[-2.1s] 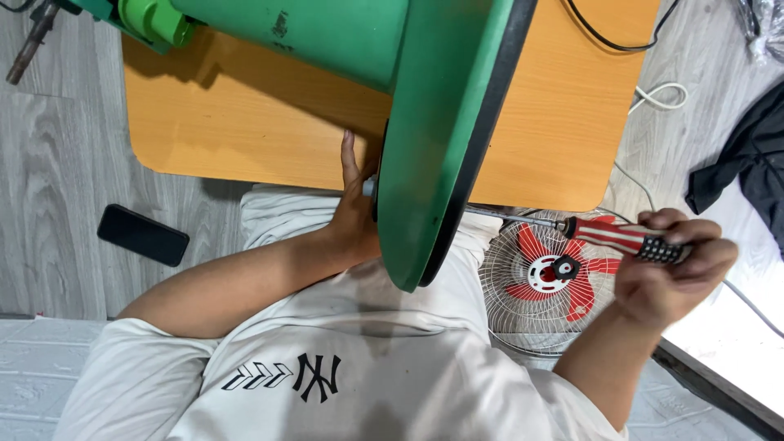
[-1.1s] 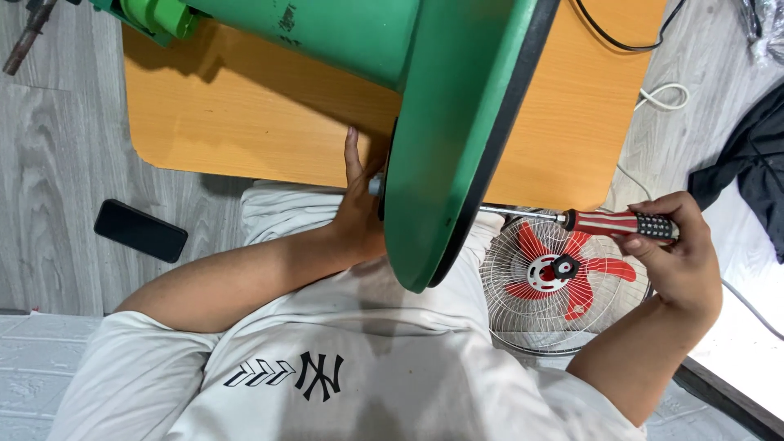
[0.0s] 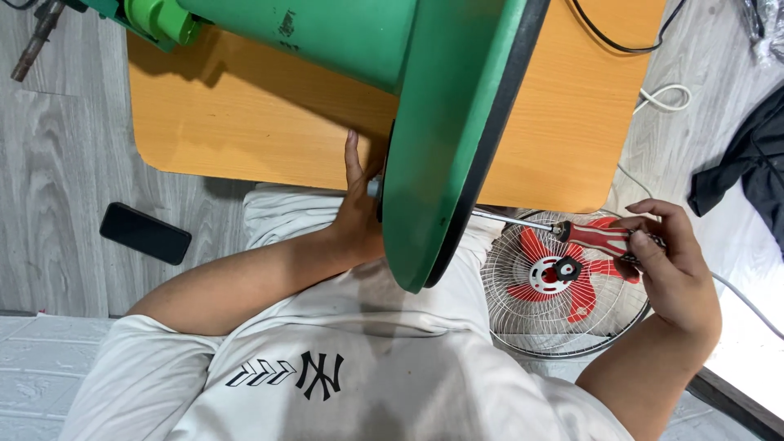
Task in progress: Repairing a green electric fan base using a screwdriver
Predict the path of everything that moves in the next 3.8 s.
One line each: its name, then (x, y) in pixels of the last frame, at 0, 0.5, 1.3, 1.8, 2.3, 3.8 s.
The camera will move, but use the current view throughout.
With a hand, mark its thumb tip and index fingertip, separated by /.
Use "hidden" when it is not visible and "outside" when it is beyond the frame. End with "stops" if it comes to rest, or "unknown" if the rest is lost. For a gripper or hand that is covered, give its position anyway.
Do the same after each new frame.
screwdriver with stars-and-stripes handle: (578, 234) (586, 219) (584, 226) stops
right hand: (643, 237)/(640, 208) (629, 249)/(658, 208) (645, 245)/(660, 217) (607, 231)/(616, 207) (683, 221)/(660, 196) (657, 229)/(637, 211)

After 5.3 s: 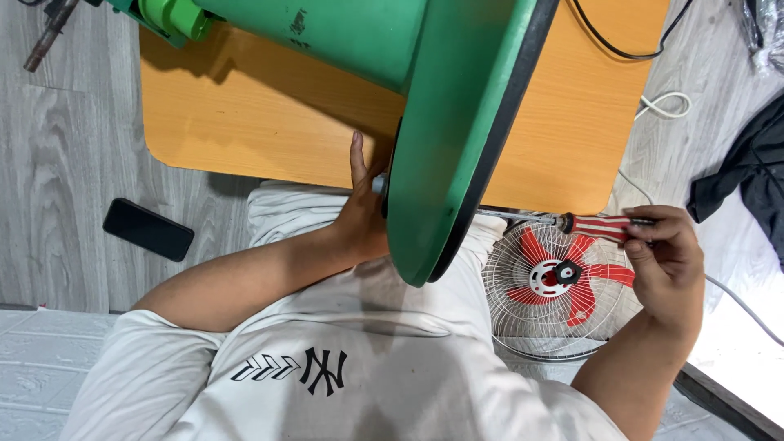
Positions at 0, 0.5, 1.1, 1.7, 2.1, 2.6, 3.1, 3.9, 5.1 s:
screwdriver with stars-and-stripes handle: (583, 224) (588, 216) (593, 233) (588, 239) (593, 240) (595, 235) (588, 236) (588, 245) (591, 249)
right hand: (624, 240)/(638, 240) (661, 231)/(673, 199) (636, 261)/(667, 278) (660, 236)/(633, 222) (624, 269)/(648, 249) (637, 262)/(697, 241) (650, 252)/(664, 246) (627, 272)/(671, 285) (645, 253)/(663, 234)

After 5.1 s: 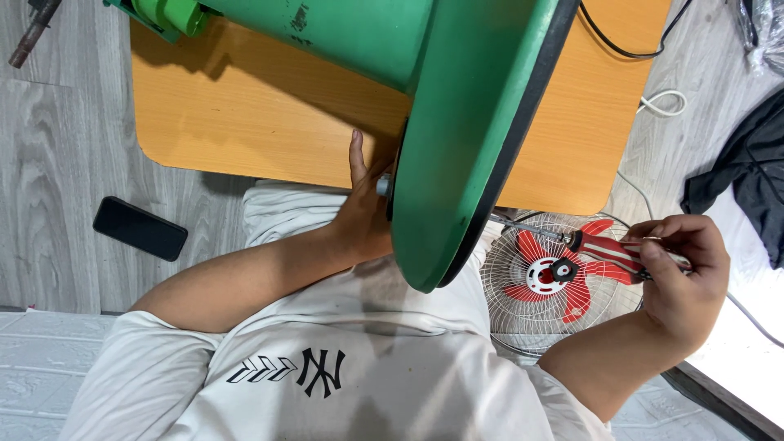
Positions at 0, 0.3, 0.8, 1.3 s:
screwdriver with stars-and-stripes handle: (592, 245) (591, 240) (588, 245) (588, 228)
right hand: (646, 249)/(664, 230) (625, 252)/(664, 240) (609, 274)/(655, 245) (600, 245)/(629, 233)

